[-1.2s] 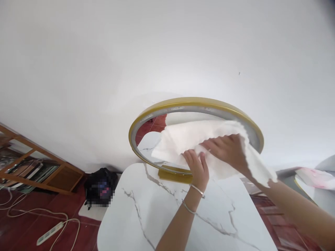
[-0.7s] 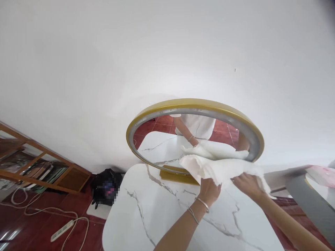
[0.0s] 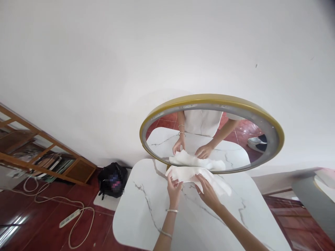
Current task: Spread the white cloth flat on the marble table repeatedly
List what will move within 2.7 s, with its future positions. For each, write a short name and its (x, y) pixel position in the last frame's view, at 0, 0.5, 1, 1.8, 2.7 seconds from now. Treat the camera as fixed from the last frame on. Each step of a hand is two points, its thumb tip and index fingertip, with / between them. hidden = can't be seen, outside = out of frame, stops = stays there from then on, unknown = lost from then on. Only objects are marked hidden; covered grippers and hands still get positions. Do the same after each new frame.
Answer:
white cloth: (198, 178) (198, 180) (193, 187) (230, 210) outside
left hand: (180, 180)/(172, 172) (180, 179)/(180, 177) (188, 187)/(189, 189) (209, 211)/(211, 204) (223, 200)/(216, 194)
right hand: (197, 185)/(192, 175) (186, 176)/(184, 174) (192, 187)/(193, 186) (256, 205)/(256, 195) (319, 211)/(312, 201)

